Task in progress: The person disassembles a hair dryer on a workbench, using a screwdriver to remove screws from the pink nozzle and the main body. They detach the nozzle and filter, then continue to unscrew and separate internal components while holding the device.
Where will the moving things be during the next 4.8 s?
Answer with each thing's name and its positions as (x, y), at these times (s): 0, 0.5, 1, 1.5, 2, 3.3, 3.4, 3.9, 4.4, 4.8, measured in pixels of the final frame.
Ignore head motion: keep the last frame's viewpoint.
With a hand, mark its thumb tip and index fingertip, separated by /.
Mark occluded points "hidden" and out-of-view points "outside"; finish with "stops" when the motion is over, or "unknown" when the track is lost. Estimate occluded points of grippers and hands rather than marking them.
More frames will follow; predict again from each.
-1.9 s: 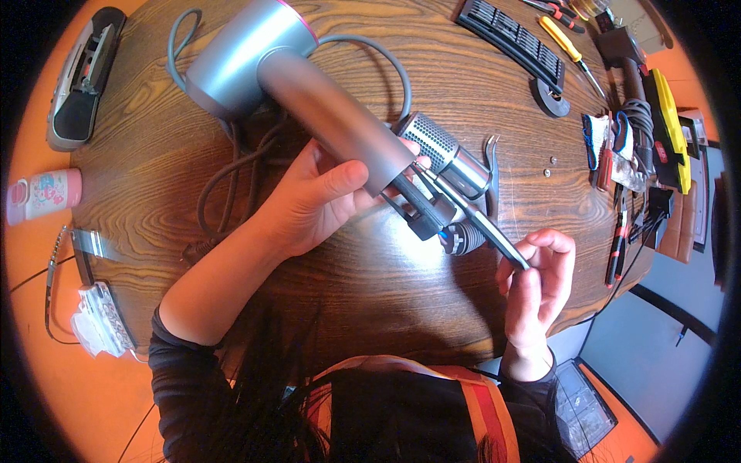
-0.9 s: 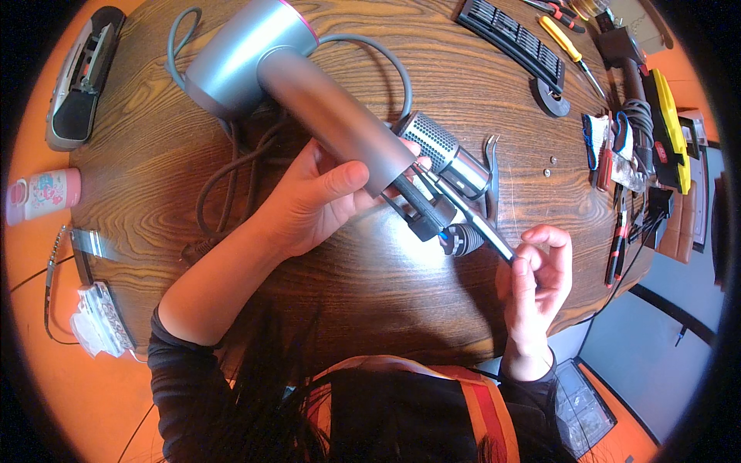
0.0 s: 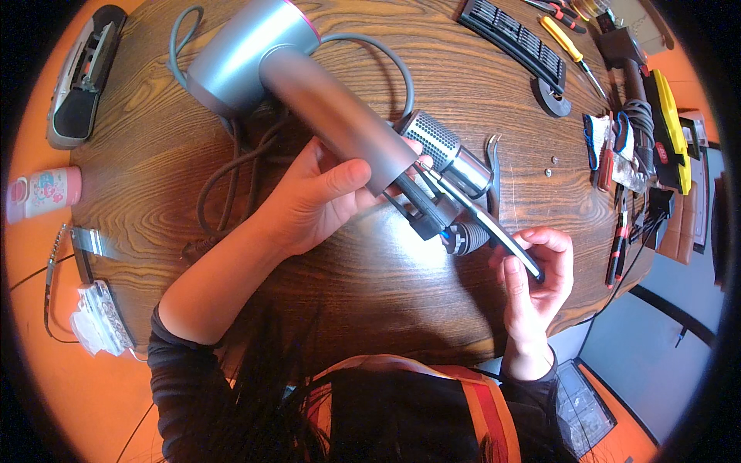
grey hair dryer with pink ring: (298, 86) (298, 85) (302, 83) (313, 90) (311, 91) hidden hidden hidden hidden (310, 90)
grey precision screwdriver: (486, 222) (486, 219) (592, 180) (611, 219) (609, 131) (599, 153) (588, 156) (560, 178) (581, 184) (594, 176)
small metal screwdriver bit: (419, 168) (421, 166) (578, 124) (564, 177) (561, 96) hidden hidden hidden hidden hidden
left hand: (359, 165)/(385, 112) (360, 164)/(388, 111) (357, 167)/(382, 119) (371, 171)/(383, 126) (364, 173)/(375, 129) unknown
right hand: (508, 254)/(528, 231) (510, 258)/(515, 250) (600, 227)/(606, 204) (632, 242)/(628, 209) (611, 131)/(608, 116) (567, 120)/(563, 114) (560, 123)/(563, 118) (550, 138)/(557, 132) (566, 145)/(570, 134) (577, 126)/(572, 120)

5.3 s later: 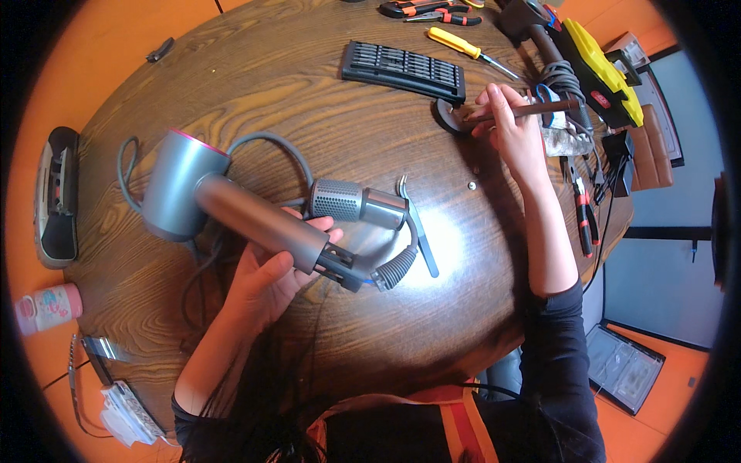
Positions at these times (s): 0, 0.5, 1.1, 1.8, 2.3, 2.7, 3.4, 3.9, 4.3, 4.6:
grey precision screwdriver: (527, 110) (522, 111) (517, 86) (522, 97) (512, 131) (471, 156) (465, 150) (476, 154) stops
small metal screwdriver bit: hidden hidden hidden (440, 117) (440, 117) (441, 115) (448, 109) stops
dark C-shaped ring piece: (449, 119) (441, 113) stops
right hand: (488, 87)/(479, 103) (474, 109)/(473, 106) (468, 99)/(469, 103) (470, 102)/(470, 104) (474, 108)/(465, 106) (447, 125)/(455, 109) (451, 116)/(454, 108) (467, 108)/(467, 102) (463, 111)/(468, 106) (461, 115)/(466, 109)

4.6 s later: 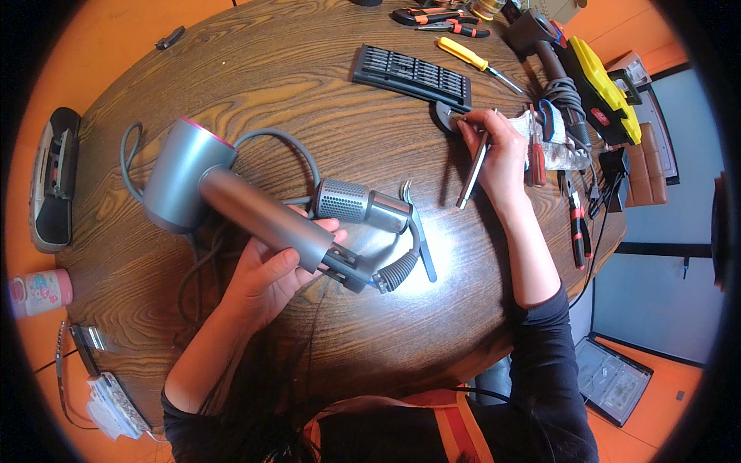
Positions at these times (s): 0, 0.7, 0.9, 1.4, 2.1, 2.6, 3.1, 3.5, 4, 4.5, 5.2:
grey precision screwdriver: (476, 164) (470, 171) (470, 177) (475, 180) (449, 317) (405, 335) (479, 315) (452, 309) (453, 293) (438, 298) (425, 296)
small metal screwdriver bit: (455, 118) hidden hidden hidden (416, 265) (372, 286) (370, 295) (371, 302) (371, 305) (365, 310) (355, 304)
dark C-shaped ring piece: (445, 117) (447, 117) (451, 119) (455, 130) stops
right hand: (464, 125)/(470, 119) (465, 144)/(465, 133) (469, 149)/(469, 142) (468, 157)/(479, 150) (408, 278)/(414, 264) (369, 298)/(376, 287) (445, 299)/(416, 287) (405, 307)/(429, 297) (398, 304)/(422, 295) (387, 314)/(405, 301) (458, 305)/(442, 283)

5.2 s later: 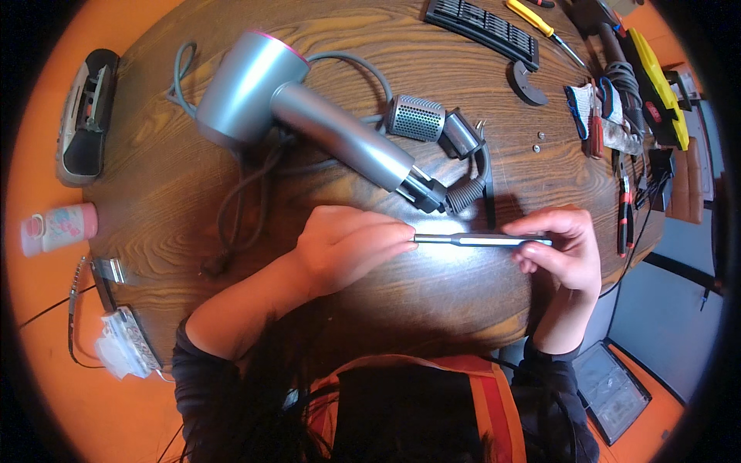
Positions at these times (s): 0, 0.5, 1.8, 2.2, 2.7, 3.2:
grey precision screwdriver: (486, 240) (496, 205) (470, 235) (464, 228) stops
small metal screwdriver bit: (412, 238) (428, 190) (409, 198) (398, 179) (393, 177) (392, 176)
left hand: (405, 244)/(409, 231) (372, 192)/(398, 147) (387, 117)/(385, 108) (385, 120)/(385, 108) (390, 117)/(384, 108) (389, 116)/(384, 107)
right hand: (519, 254)/(506, 228) (517, 223)/(515, 198) (478, 247)/(496, 242) (470, 244)/(490, 238) (464, 243)/(487, 237) (465, 239)/(484, 233)

